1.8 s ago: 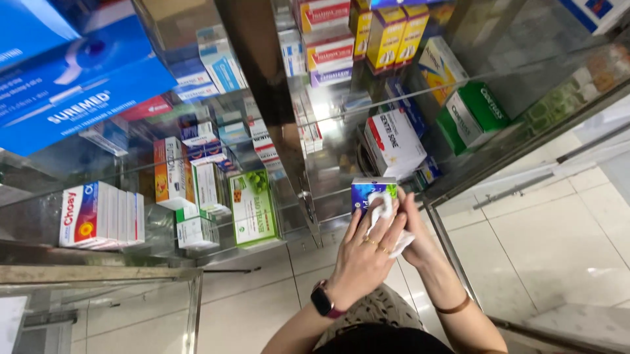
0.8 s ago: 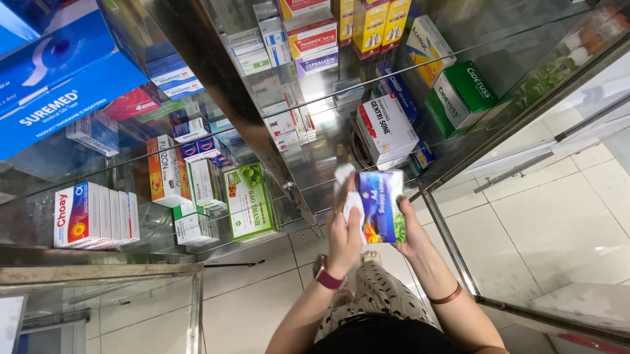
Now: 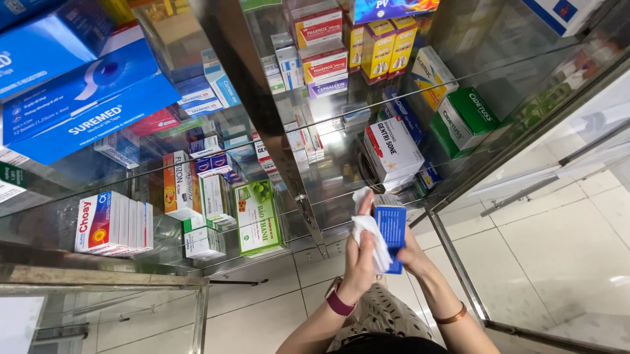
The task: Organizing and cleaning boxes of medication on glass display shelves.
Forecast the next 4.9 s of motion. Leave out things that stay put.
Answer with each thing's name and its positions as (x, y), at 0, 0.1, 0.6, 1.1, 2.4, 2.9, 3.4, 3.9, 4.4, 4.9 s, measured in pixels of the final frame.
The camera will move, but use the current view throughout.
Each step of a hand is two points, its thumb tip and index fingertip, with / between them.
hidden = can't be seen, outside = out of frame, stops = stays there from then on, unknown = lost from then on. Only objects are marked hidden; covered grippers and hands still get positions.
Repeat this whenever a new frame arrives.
blue and green Nhiet Mieng PV box: (390, 234) (389, 231) (468, 76) outside outside stops
blue and green Nhiet Mieng PV box: (396, 8) (396, 8) (396, 8) (396, 8) hidden (487, 167) (369, 218) (397, 224) (383, 241) (397, 231)
white cleaning wipe: (369, 234) (362, 231) (370, 249) (361, 253) (366, 254) (360, 253) (391, 229) (369, 228) (362, 229) (373, 252)
left hand: (365, 228)/(365, 198) (360, 221)/(368, 196) (359, 241)/(377, 230) (352, 244)/(369, 236) (358, 245)/(375, 238) (344, 247)/(361, 234) (402, 253)/(400, 213) (369, 227)/(362, 199) (361, 226)/(358, 196) (376, 249)/(372, 224)
right hand: (399, 244)/(379, 217) (383, 256)/(386, 215) (453, 118)/(542, 66) (234, 0)/outside unknown

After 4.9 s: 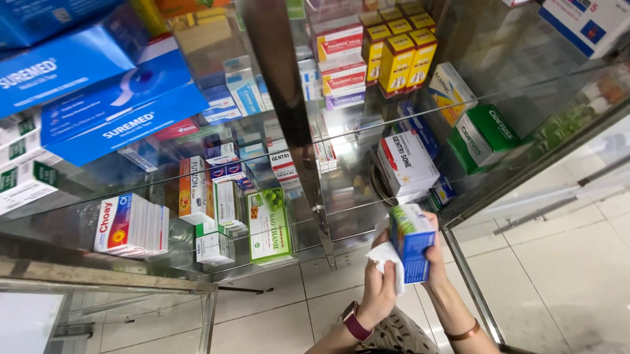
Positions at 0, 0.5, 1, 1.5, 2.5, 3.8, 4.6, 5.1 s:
blue and green Nhiet Mieng PV box: (411, 242) (397, 260) outside outside outside hidden hidden hidden
white cleaning wipe: (387, 262) (365, 256) (365, 266) (334, 261) (327, 267) (392, 255) (415, 252) (422, 269)
green and white Bao Thanh box: (269, 224) (269, 224) (269, 224) (269, 224) (269, 224) (269, 224) (293, 212) (357, 181)
left hand: (390, 259)/(387, 234) (366, 257)/(373, 231) (355, 269)/(360, 249) (329, 265)/(330, 244) (321, 265)/(324, 247) (357, 282)/(313, 259) (304, 241)/(277, 212) (352, 213)/(343, 184)
right hand: (441, 247)/(413, 215) (421, 282)/(408, 232) (431, 68)/outside outside (176, 13)/outside (388, 263)/(378, 242) (408, 249)/(406, 232) (416, 261)/(418, 248)

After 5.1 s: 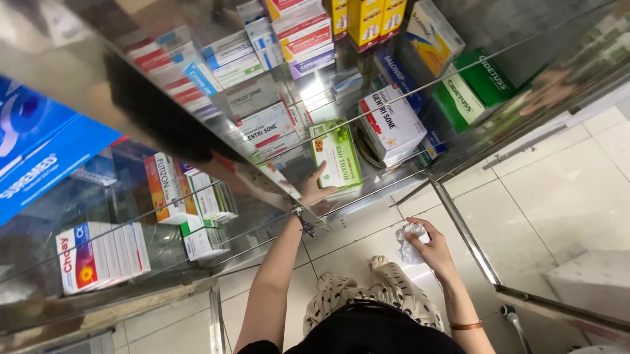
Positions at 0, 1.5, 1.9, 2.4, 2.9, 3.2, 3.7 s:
white cleaning wipe: (411, 242) (384, 232) (512, 316) (413, 165) (404, 153) (370, 179) (313, 194)
green and white Bao Thanh box: (336, 155) (352, 187) (433, 277) (390, 103) (390, 90) stops
left hand: (335, 190)/(321, 160) (296, 241)/(296, 237) (299, 247)/(298, 243) (296, 242)/(298, 238) (288, 257)/(289, 254) (291, 256)/(290, 253) (275, 266)/(273, 260)
right hand: (405, 235)/(405, 221) (364, 225)/(376, 181) (475, 335)/(472, 265) (387, 160)/(425, 112) (378, 138)/(428, 94) (342, 175)/(375, 140) (318, 201)/(311, 180)

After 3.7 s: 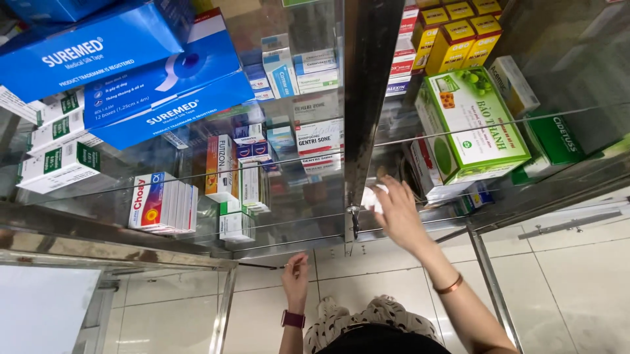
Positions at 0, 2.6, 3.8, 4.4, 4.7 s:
white cleaning wipe: (372, 198) (385, 181) hidden (292, 197) (297, 174)
right hand: (375, 206)/(374, 184) (384, 168)/(377, 155) (283, 232)/(262, 174) (265, 206)/(271, 166) (280, 184)/(291, 162)

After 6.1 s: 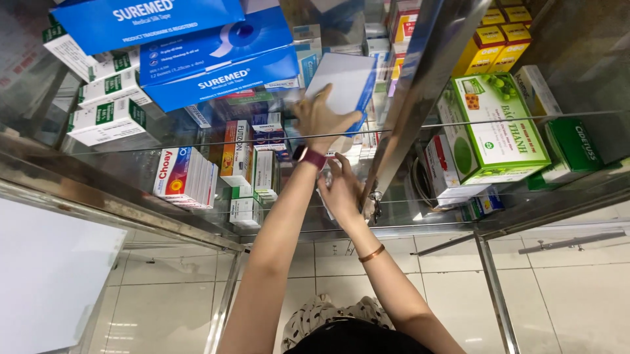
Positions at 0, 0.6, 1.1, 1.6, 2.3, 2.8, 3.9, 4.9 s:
white cleaning wipe: (326, 195) (328, 195) (323, 189) (312, 201) (308, 208) (318, 186) (309, 215) (307, 212)
blue Suremed tape carton with flip lid: (340, 93) (334, 62) (253, 116) (253, 171) (249, 153) (257, 172) (262, 171) (263, 171)
small blue Suremed tape box: hidden hidden (347, 138) (347, 138) (347, 138) (347, 138) (347, 138) (300, 206)
bunch of small blue tape boxes: hidden (366, 113) (336, 112) stops
left hand: (354, 114)/(327, 85) (349, 97)/(322, 72) (261, 129)/(237, 120) (296, 219)/(293, 205) (258, 165)/(255, 139) (267, 195)/(270, 182) (273, 197)/(249, 176) (293, 210)/(290, 193)
right hand: (320, 174)/(329, 159) (323, 174)/(328, 159) (318, 173)/(324, 159) (296, 184)/(309, 156) (295, 188)/(299, 174) (312, 169)/(312, 157) (300, 189)/(305, 160) (310, 223)/(311, 209)

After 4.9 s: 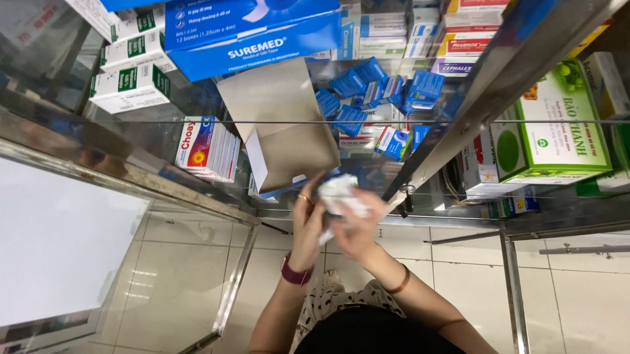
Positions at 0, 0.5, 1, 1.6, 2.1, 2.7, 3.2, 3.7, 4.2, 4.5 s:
white cleaning wipe: (340, 199) (342, 221) (354, 232) (345, 234) (348, 245) (343, 253) (346, 252) (354, 218) (360, 224) (352, 238)
small blue Suremed tape box: (328, 190) (321, 212) (335, 235) (307, 148) (312, 138) stops
small blue Suremed tape box: (393, 143) (393, 143) (393, 143) (393, 143) (393, 143) (397, 140) (389, 148) (335, 214) (348, 231) (327, 199)
left hand: (323, 195)/(320, 176) (317, 223)/(302, 211) (335, 256)/(344, 208) (308, 159)/(301, 139) (312, 147)/(305, 141) (398, 155)/(388, 140) (386, 167)/(376, 143) (335, 233)/(324, 200) (347, 245)/(344, 211) (327, 219)/(317, 188)
right hand: (342, 210)/(345, 196) (342, 200)/(334, 186) (344, 224)/(340, 214) (335, 226)/(340, 220) (337, 239)/(343, 232) (331, 248)/(334, 236) (335, 243)/(334, 228) (364, 204)/(345, 198) (353, 217)/(348, 216) (347, 232)/(343, 231)

